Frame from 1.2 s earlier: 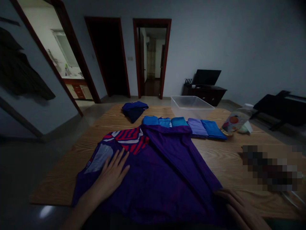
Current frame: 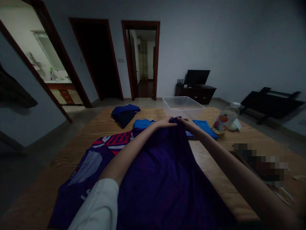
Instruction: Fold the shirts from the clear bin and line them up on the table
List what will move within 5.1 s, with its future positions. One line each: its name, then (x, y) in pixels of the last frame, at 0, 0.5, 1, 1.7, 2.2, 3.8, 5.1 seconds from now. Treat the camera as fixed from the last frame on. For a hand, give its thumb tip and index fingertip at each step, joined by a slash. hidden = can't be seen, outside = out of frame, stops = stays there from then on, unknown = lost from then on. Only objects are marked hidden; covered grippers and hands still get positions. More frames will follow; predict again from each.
purple jersey with red stripes: (148, 176) (149, 177) (139, 170) (112, 168) (103, 171) (107, 180) (107, 182)
left hand: (176, 125)/(175, 120) (179, 120)/(182, 120) (137, 112)/(141, 110) (100, 129)/(100, 127) unknown
right hand: (178, 118)/(176, 121) (216, 204)/(222, 207) (160, 207)/(164, 207) outside outside (121, 229)/(115, 215) unknown

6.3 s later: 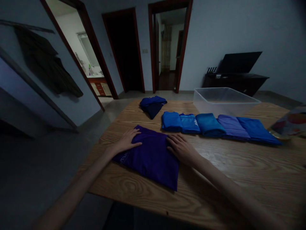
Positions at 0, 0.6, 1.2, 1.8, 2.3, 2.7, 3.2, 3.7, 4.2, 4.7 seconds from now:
purple jersey with red stripes: (151, 155) (146, 160) (150, 173) (150, 162) (151, 161) (154, 161) (203, 153) (197, 156) (184, 156) (182, 158)
left hand: (141, 142)/(142, 133) (128, 161)/(128, 154) (112, 211)/(125, 204) (127, 155)/(128, 147) (142, 167)/(142, 152) (156, 158)/(154, 146) (208, 175)/(204, 158) (182, 147)/(187, 148) (176, 149)/(172, 140) (180, 159)/(176, 156)
right hand: (168, 148)/(165, 140) (171, 188)/(161, 165) (189, 180)/(183, 183) (172, 145)/(170, 140) (176, 162)/(176, 149) (178, 155)/(177, 151) unknown

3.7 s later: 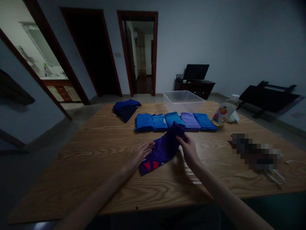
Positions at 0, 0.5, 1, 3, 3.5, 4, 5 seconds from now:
purple jersey with red stripes: (163, 149) (152, 151) (151, 152) (126, 127) (128, 122) (126, 119) (127, 119)
royal blue polo shirt: (127, 104) (127, 104) (127, 104) (127, 104) (127, 104) (127, 104) (88, 139)
navy shirt with patterned shoulders: (126, 114) (126, 114) (126, 114) (126, 114) (126, 114) (130, 110) (88, 166)
left hand: (149, 143)/(155, 143) (145, 146)/(143, 139) (149, 155)/(146, 153) (129, 124)/(126, 120) (129, 121)/(121, 114) (128, 113)/(122, 110) (87, 160)/(86, 157)
right hand: (176, 136)/(175, 133) (148, 172)/(141, 166) (162, 169)/(153, 159) (169, 177)/(163, 169) (149, 141)/(142, 138) (125, 131)/(124, 123) (125, 129)/(126, 122)

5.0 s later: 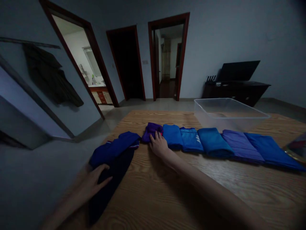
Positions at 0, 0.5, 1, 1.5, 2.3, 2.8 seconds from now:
purple jersey with red stripes: (152, 132) (138, 122) stops
bright blue folded shirt: (173, 136) (173, 136) (164, 129) (155, 122) stops
blue folded shirt with white logo: (191, 140) (191, 140) (191, 140) (191, 140) (172, 124) (169, 124)
royal blue polo shirt: (114, 149) (151, 176) (158, 180) stops
navy shirt with patterned shoulders: (111, 182) (169, 199) (180, 198) stops
left hand: (110, 174)/(110, 169) (138, 222)/(145, 214) (144, 131)/(143, 124) (145, 130)/(144, 123) (155, 127)/(155, 121) (170, 140)/(172, 134)
right hand: (150, 142)/(151, 134) (137, 130)/(138, 125) unknown

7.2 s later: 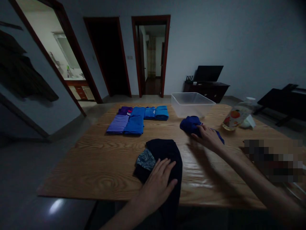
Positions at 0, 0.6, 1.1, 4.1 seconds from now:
royal blue polo shirt: (197, 127) (202, 132) stops
navy shirt with patterned shoulders: (162, 167) (168, 172) (166, 169) (156, 152)
left hand: (173, 179)/(175, 163) (147, 163)/(148, 165) (160, 188)/(156, 169) (131, 122)/(131, 117)
right hand: (193, 131)/(194, 126) (196, 176)/(190, 177) (190, 210)/(182, 189) (184, 115)/(183, 117)

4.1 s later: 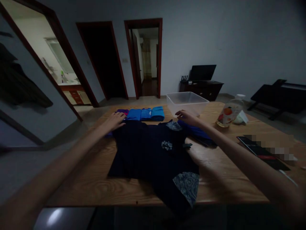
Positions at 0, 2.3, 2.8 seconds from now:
navy shirt with patterned shoulders: (153, 153) (146, 161) (140, 157)
right hand: (178, 115)/(177, 116) (203, 205)/(192, 199) (177, 169)/(176, 168)

